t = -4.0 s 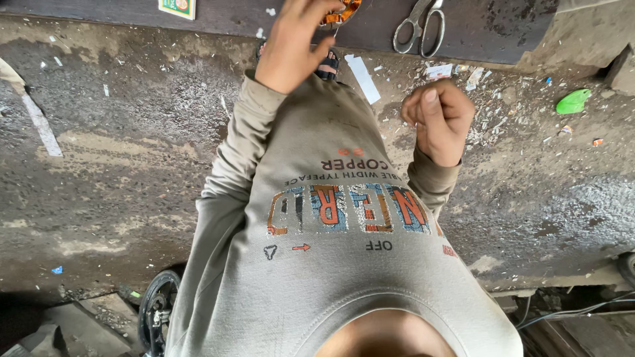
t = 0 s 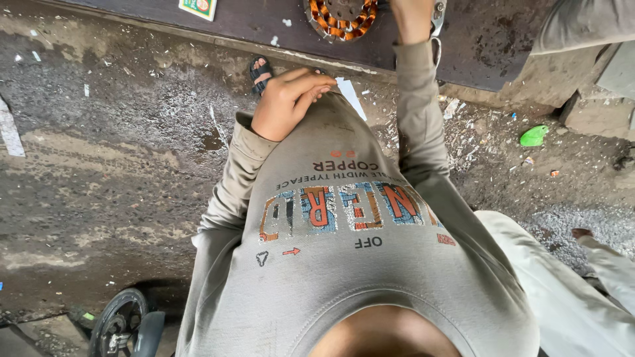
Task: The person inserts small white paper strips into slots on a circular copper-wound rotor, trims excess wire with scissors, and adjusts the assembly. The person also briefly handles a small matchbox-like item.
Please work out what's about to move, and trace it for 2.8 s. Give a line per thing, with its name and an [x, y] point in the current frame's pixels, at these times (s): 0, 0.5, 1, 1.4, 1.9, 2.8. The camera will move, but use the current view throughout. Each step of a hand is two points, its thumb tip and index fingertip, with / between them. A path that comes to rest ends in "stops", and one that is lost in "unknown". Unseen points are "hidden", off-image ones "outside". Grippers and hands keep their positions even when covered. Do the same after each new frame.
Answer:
left hand: [319, 87]/[331, 79] [326, 93]/[338, 84] [344, 95]/[352, 70] [359, 108]/[368, 102] [356, 129]/[361, 123] [339, 49]/[337, 23]

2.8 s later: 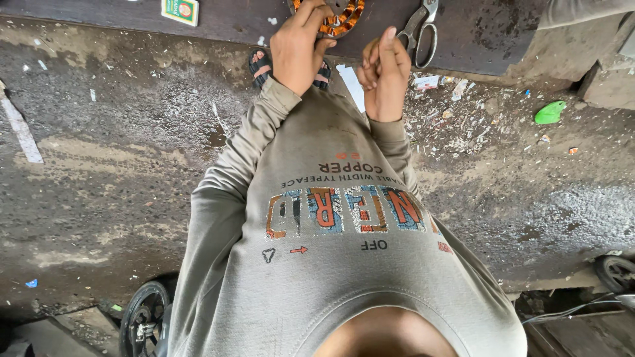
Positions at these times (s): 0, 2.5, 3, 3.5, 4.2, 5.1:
small copper-wound rotor: [332, 12] hidden outside stops
right hand: [397, 31]/[375, 59] outside outside unknown

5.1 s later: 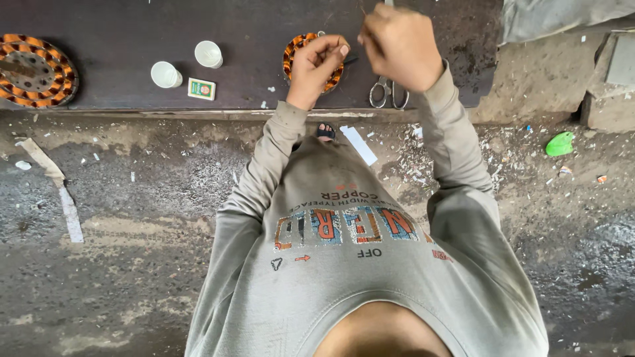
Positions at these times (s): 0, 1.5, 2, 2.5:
large metal scissors: [388, 87] [389, 77] [419, 79] [395, 81]
right hand: [354, 52]/[364, 51] [375, 110]/[390, 106] [408, 93]/[412, 98] [393, 129]/[425, 118]

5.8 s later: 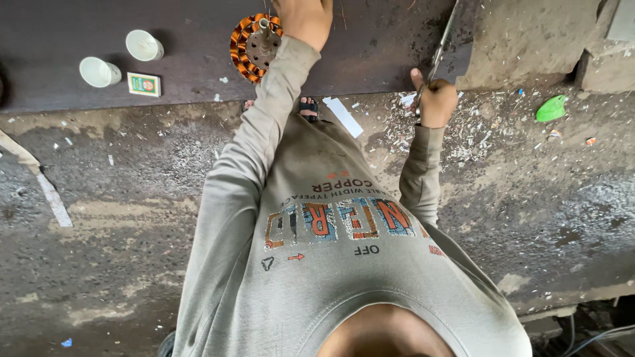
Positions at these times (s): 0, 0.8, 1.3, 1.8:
large metal scissors: [439, 55] [423, 42] stops
small copper-wound rotor: [261, 48] [261, 48] [261, 48] [218, 77]
right hand: [414, 71]/[421, 94] [368, 29]/[365, 4] [351, 53]/[354, 30] [259, 94]/[257, 77]

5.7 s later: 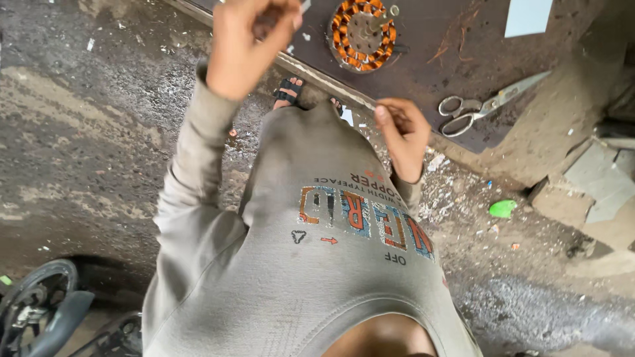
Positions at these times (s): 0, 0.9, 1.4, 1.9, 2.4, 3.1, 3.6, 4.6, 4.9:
small white paper strip: [305, 6] [381, 114] [396, 97] [391, 98] [393, 97] [394, 94] [387, 101] [377, 95] [375, 91]
left hand: [289, 21]/[290, 14] [346, 74]/[346, 69] [370, 98]/[371, 91] [372, 101]/[371, 94] [373, 101]/[371, 95] [374, 101]/[370, 94] [378, 103]/[380, 93] [356, 99]/[363, 89] [355, 91]/[358, 81]
right hand: [380, 111]/[382, 102] [386, 108]/[391, 108] [390, 96]/[397, 96] [384, 96]/[394, 102] [387, 95]/[395, 100] [388, 92]/[397, 99] [389, 98]/[396, 106] [384, 101]/[403, 103] [384, 99]/[394, 107]

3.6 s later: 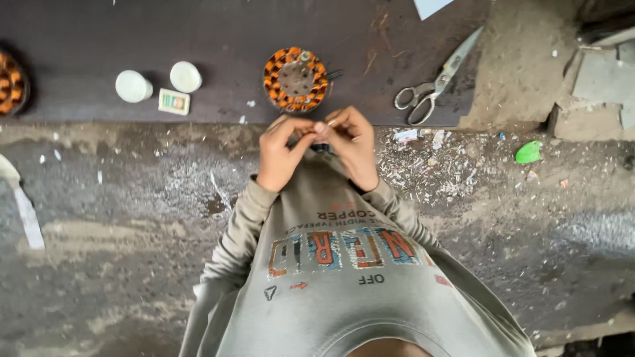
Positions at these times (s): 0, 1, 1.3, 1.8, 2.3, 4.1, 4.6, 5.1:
small white paper strip: [319, 127] [310, 125] [304, 124] [307, 116] [304, 117] hidden hidden hidden
left hand: [313, 132]/[310, 123] [297, 135]/[298, 124] [291, 130]/[289, 121] [297, 120]/[298, 109] [291, 120]/[290, 112] unknown
right hand: [319, 124]/[330, 126] [316, 129]/[332, 123] [311, 131]/[326, 131] [308, 125]/[325, 123] [297, 119]/[306, 120] [328, 106]/[333, 104] [327, 108]/[332, 107] [318, 116]/[321, 113]

